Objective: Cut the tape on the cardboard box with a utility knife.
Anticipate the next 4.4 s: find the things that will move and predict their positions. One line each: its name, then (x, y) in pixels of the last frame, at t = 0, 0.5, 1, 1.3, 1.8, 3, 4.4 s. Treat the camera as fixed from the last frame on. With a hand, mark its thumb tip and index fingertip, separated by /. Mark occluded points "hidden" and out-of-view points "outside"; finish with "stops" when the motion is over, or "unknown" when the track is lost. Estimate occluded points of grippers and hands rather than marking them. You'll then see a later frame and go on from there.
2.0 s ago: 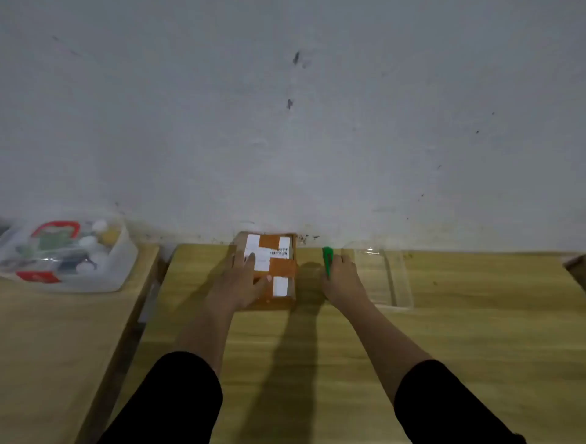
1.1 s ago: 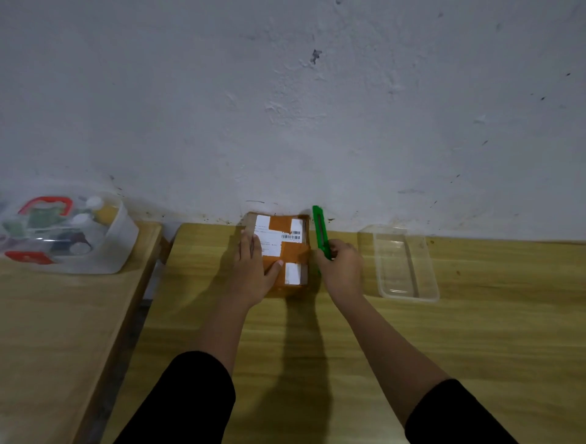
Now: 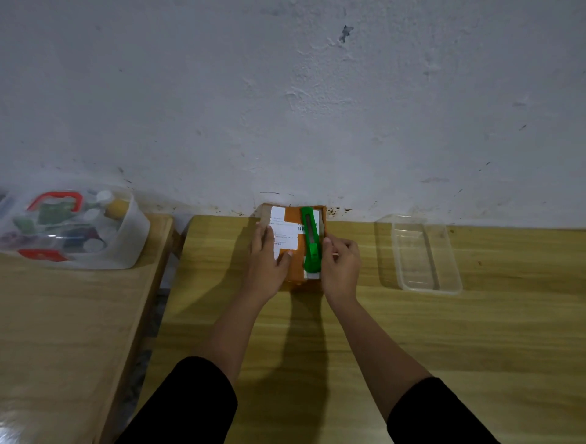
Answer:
cardboard box with orange tape: (293, 245) (306, 271) (343, 401) (342, 399) (322, 349) (326, 331) (327, 332)
green utility knife: (310, 240) (324, 265) (372, 402) (382, 385) (387, 343) (392, 325) (417, 366)
left hand: (289, 248)/(267, 221) (287, 272)/(266, 246) (331, 424)/(299, 377) (339, 432)/(299, 378) (286, 343)/(270, 317) (299, 330)/(272, 301) (294, 330)/(270, 305)
right hand: (328, 239)/(330, 231) (339, 263)/(339, 249) (389, 398)/(388, 372) (375, 396)/(391, 359) (390, 360)/(387, 340) (402, 342)/(405, 314) (437, 382)/(422, 355)

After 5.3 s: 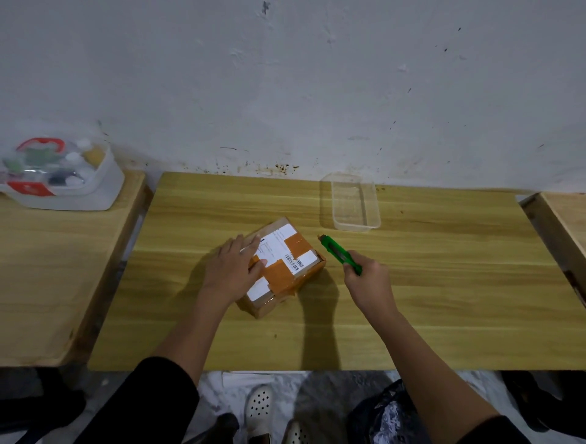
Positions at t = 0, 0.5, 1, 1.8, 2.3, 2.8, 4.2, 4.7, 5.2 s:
cardboard box with orange tape: (277, 265) (288, 258) (288, 259) (289, 260) (290, 262) stops
green utility knife: (341, 255) (340, 246) (334, 245) (332, 265) (333, 275) (335, 284) (336, 259) (337, 258) (346, 276)
left hand: (264, 255)/(255, 229) (287, 259)/(257, 236) (284, 259)/(256, 236) (283, 259)/(253, 238) (283, 260)/(255, 239) (284, 260)/(255, 240) (284, 256)/(256, 228) stops
right hand: (350, 264)/(344, 251) (348, 253)/(345, 238) (341, 252)/(340, 240) (337, 274)/(342, 282) (339, 288)/(342, 296) (342, 299)/(343, 294) (345, 267)/(341, 254) (348, 265)/(341, 251) (357, 281)/(348, 259)

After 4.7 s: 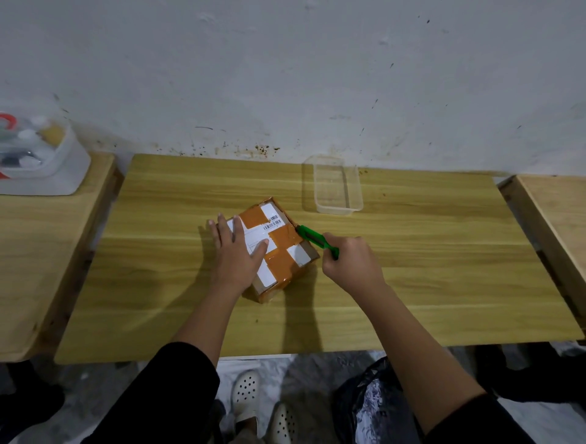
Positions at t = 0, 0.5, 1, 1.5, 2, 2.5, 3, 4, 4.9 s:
cardboard box with orange tape: (269, 249) (269, 249) (280, 258) (294, 261) (297, 265) (296, 264) (291, 262) (292, 266) (245, 249)
green utility knife: (318, 240) (328, 259) (344, 243) (350, 253) (349, 246) (347, 242) (349, 247) (387, 275) (309, 228)
left hand: (265, 237)/(232, 212) (265, 238)/(234, 213) (256, 259)/(233, 239) (284, 279)/(256, 256) (292, 271)/(268, 227) (293, 266)/(269, 228) (290, 260)/(256, 234) (284, 260)/(255, 231) (231, 235)/(215, 204)
right hand: (330, 246)/(323, 233) (338, 263)/(329, 241) (350, 251)/(354, 233) (356, 260)/(359, 243) (355, 254)/(354, 237) (353, 250)/(349, 235) (358, 250)/(351, 240) (389, 286)/(393, 265) (315, 244)/(318, 226)

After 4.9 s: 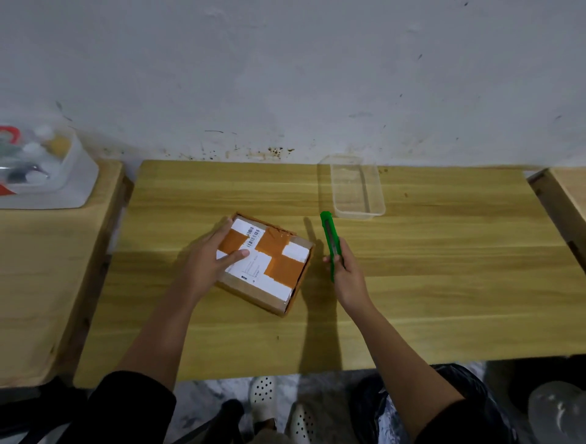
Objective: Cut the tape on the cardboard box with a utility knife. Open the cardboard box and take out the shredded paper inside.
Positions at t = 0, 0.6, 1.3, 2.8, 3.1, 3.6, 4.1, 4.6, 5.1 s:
cardboard box with orange tape: (263, 262) (250, 213) (242, 207) (285, 291) (285, 292) (288, 293) (290, 296) (292, 277) (295, 269)
green utility knife: (331, 240) (297, 199) (284, 181) stops
left hand: (247, 248)/(229, 215) (231, 183)/(220, 169) (223, 208)/(197, 193) (238, 296)/(231, 272) (237, 295)/(230, 271) (237, 295)/(231, 273) (257, 249)/(248, 227) (273, 223)/(254, 190) (272, 233)/(252, 207)
right hand: (336, 255)/(338, 234) (295, 196)/(301, 190) (266, 164)/(265, 155) (310, 323)/(307, 320) (298, 328)/(292, 314) (297, 331)/(293, 329) (311, 242)/(308, 245) (324, 213)/(333, 186) (313, 230)/(327, 202)

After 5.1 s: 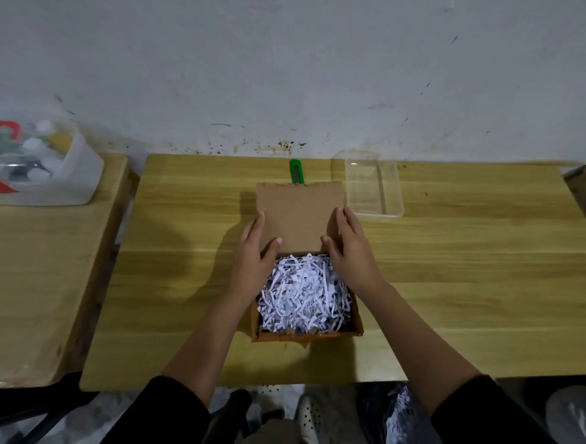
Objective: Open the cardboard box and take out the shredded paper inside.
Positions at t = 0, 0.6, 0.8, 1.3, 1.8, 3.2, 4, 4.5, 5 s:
bunch of white shredded paper: (304, 295) (303, 294) (304, 292) (302, 293) (302, 296) (339, 242) (422, 289) (437, 290) (442, 290)
left hand: (280, 237)/(260, 208) (300, 306)/(290, 255) (301, 329)/(291, 259) (300, 327)/(294, 265) (295, 319)/(297, 269) (335, 265)/(350, 215) (445, 306)/(448, 252) (459, 290)/(459, 254) (463, 280)/(461, 256)
right hand: (324, 234)/(340, 204) (315, 301)/(310, 256) (317, 321)/(305, 255) (314, 323)/(300, 257) (303, 317)/(300, 262) (333, 269)/(352, 200) (447, 312)/(452, 253) (476, 295)/(479, 268) (487, 277)/(482, 260)

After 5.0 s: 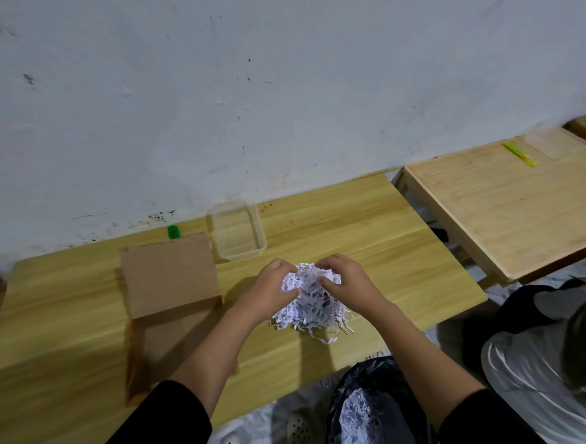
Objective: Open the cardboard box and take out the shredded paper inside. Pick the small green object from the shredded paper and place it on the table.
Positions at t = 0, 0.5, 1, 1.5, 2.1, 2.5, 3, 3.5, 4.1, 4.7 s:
bunch of white shredded paper: (310, 298) (314, 297) (314, 297) (314, 297) (314, 297) (315, 295) (306, 288) (306, 289) (299, 291) (294, 290)
small white paper strip: (163, 383) (163, 383) (155, 384) (150, 373) (245, 278) (282, 266) hidden hidden hidden hidden
small mint-green packet: hidden hidden hidden hidden hidden hidden (316, 297) (301, 299) (307, 283) (289, 229)
left hand: (301, 286)/(300, 267) (121, 328)/(118, 318) (126, 341)/(130, 325) (125, 341)/(129, 325) (121, 331)/(113, 312) (320, 304)/(317, 277) (303, 286)/(311, 270) (307, 312)/(279, 275) (299, 313)/(273, 278) (299, 308)/(271, 276)
right hand: (319, 277)/(315, 265) (194, 339)/(183, 331) (170, 379)/(151, 382) (149, 376)/(145, 375) (246, 293)/(244, 293) (332, 296)/(329, 280) (323, 284)/(319, 279) (306, 289)/(303, 282) (306, 289)/(308, 270) (284, 227)/(287, 222)

